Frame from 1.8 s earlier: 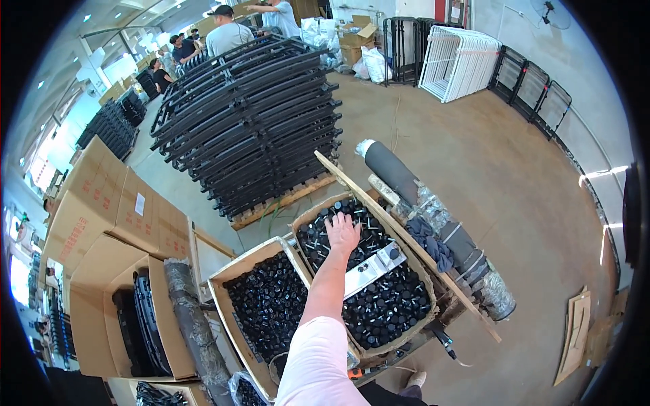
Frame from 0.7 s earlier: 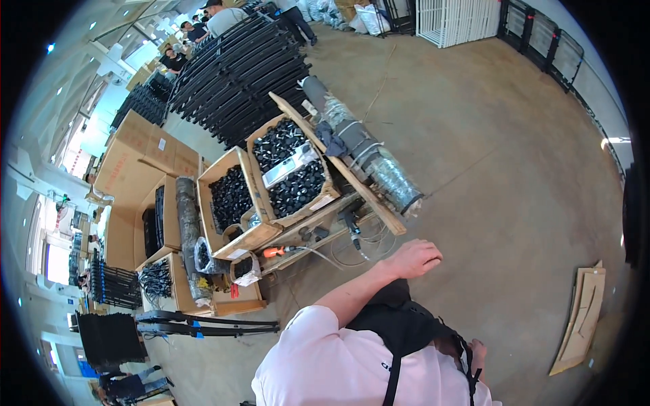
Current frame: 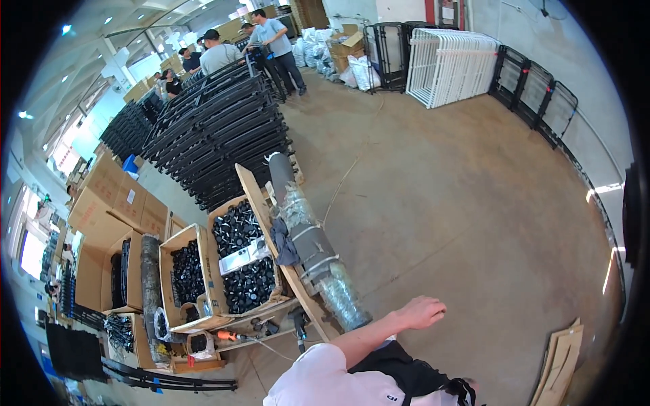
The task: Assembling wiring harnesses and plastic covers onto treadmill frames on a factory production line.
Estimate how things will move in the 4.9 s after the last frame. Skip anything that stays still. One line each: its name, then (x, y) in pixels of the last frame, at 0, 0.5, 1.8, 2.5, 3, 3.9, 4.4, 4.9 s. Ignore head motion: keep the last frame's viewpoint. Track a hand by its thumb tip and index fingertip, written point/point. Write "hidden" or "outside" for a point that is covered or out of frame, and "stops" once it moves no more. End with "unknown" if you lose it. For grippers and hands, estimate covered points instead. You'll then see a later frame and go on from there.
left hand: (439, 317)/(440, 312) (412, 285)/(409, 282) (378, 191)/(375, 199) (389, 199)/(386, 207) (404, 159)/(404, 167) (415, 133)/(417, 136) (406, 97)/(409, 100) (400, 111)/(402, 114)
right hand: (461, 378)/(459, 378) (458, 308)/(456, 308) (460, 202)/(461, 206) (455, 165)/(455, 169) (463, 142)/(464, 143) (448, 116)/(449, 118) (420, 88)/(422, 91) (405, 83)/(406, 86)

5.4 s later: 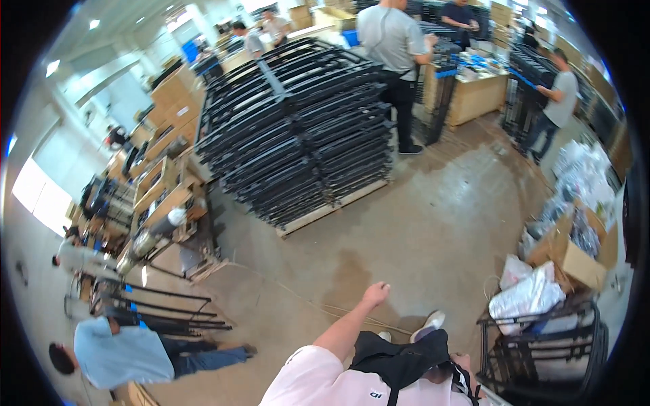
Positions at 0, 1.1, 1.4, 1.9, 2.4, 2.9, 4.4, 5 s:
left hand: (385, 288)/(382, 286) (401, 269)/(397, 276) (423, 191)/(417, 197) (416, 179)/(411, 188) (410, 175)/(410, 184) (421, 143)/(417, 149) (424, 50)/(428, 52) (419, 45)/(427, 48)
right hand: (450, 357)/(449, 357) (487, 251)/(487, 255) (501, 240)/(501, 241) (480, 189)/(480, 193) (469, 142)/(470, 145) (474, 150)/(476, 153) (435, 65)/(433, 68) (449, 65)/(448, 66)

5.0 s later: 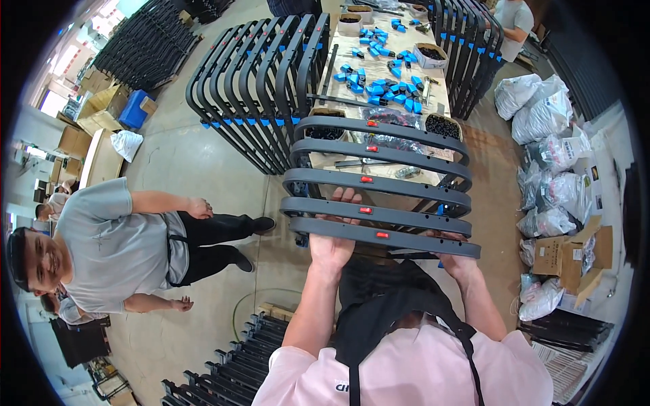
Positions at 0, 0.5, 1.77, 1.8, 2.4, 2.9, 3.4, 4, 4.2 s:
bundle of black treadmill frames: (381, 193) (362, 185) (341, 180) (340, 180) (333, 191) (367, 170) (381, 170) (380, 187) (377, 199)
black treadmill frame with blue clips: (382, 238) (368, 222) (359, 207) (359, 207) (349, 223) (384, 187) (384, 191) (374, 220) (382, 243)
left hand: (320, 202)/(342, 191) (291, 186)/(313, 161) (267, 178)/(281, 162) (265, 179)/(279, 162) (256, 189)/(264, 169) (307, 154)/(319, 140) (310, 142)/(325, 124) (303, 170)/(318, 146) (304, 194)/(321, 169)
right hand: (443, 228)/(436, 226) (424, 206)/(418, 205) (424, 185)/(421, 177) (421, 185)/(418, 177) (397, 207)/(396, 197) (437, 174)/(431, 164) unknown

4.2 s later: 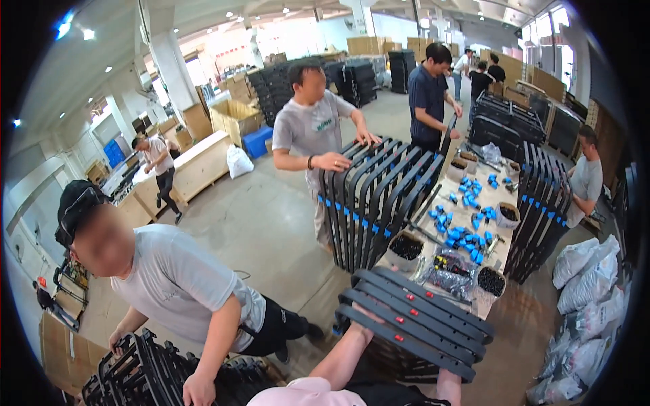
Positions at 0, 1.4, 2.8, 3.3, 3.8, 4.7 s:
bundle of black treadmill frames: (414, 323) outside hidden hidden hidden hidden
left hand: (371, 281)/(391, 270) outside unknown

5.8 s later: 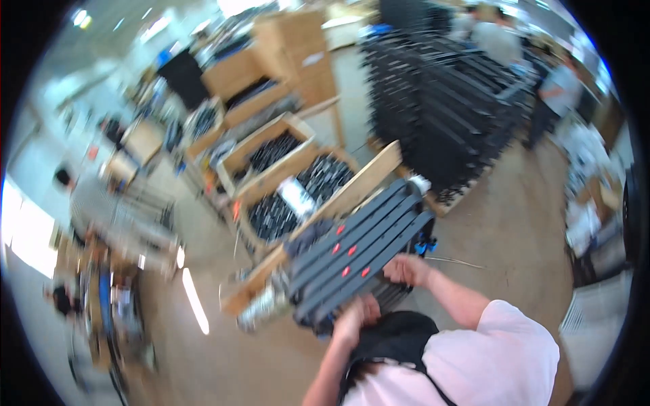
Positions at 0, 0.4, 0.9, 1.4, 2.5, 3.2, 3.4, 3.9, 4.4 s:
bundle of black treadmill frames: (361, 254) (363, 257) (347, 267) stops
black treadmill frame with blue clips: (370, 270) (367, 273) (388, 297) (404, 307) (368, 279) (286, 214) (284, 194) (283, 184) (284, 207)
left hand: (355, 301)/(365, 296) (332, 325)/(334, 303) (357, 332)/(356, 312) (397, 353)/(386, 340) (202, 335)/(205, 320) (187, 234)/(191, 239) (188, 210)/(191, 216) (205, 157)/(202, 161) (209, 156)/(211, 156)
right hand: (395, 255)/(388, 262) (378, 315)/(371, 317) (383, 332)/(377, 333) (356, 339)/(343, 345) (383, 389)/(373, 379) (288, 356)/(284, 328) (258, 355)/(276, 331) (199, 237)/(207, 235) (223, 255)/(229, 255)

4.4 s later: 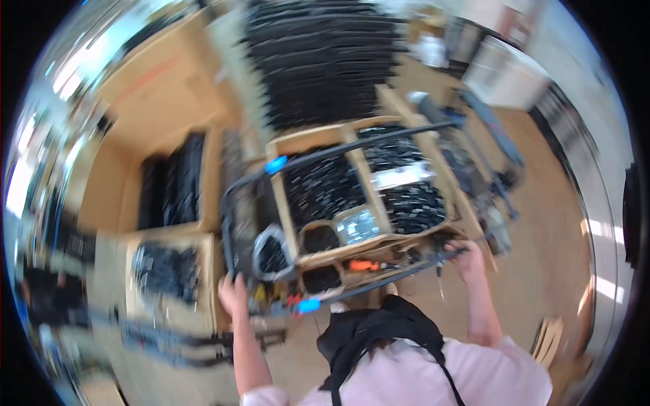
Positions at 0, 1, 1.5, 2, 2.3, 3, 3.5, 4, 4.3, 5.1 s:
black pneumatic driver: (440, 249) (426, 261) (458, 250) (513, 256) (530, 234) (522, 227) (518, 227) (521, 235) (523, 234) (475, 120)
left hand: (240, 276)/(234, 275) (373, 268)/(373, 261) (437, 244)/(438, 241) (507, 212)/(507, 214) (542, 211)/(538, 215) (532, 216)/(527, 219) (528, 220)/(522, 220) (533, 224)/(526, 224) (535, 222)/(528, 224) (478, 101)/(478, 108)
right hand: (465, 242)/(458, 243) (427, 251)/(439, 246) (462, 257)/(464, 250) (511, 264)/(511, 271) (529, 237)/(527, 242) (520, 234)/(520, 238) (518, 233)/(517, 235) (516, 243)/(515, 235) (517, 242)/(517, 233) (472, 121)/(474, 128)

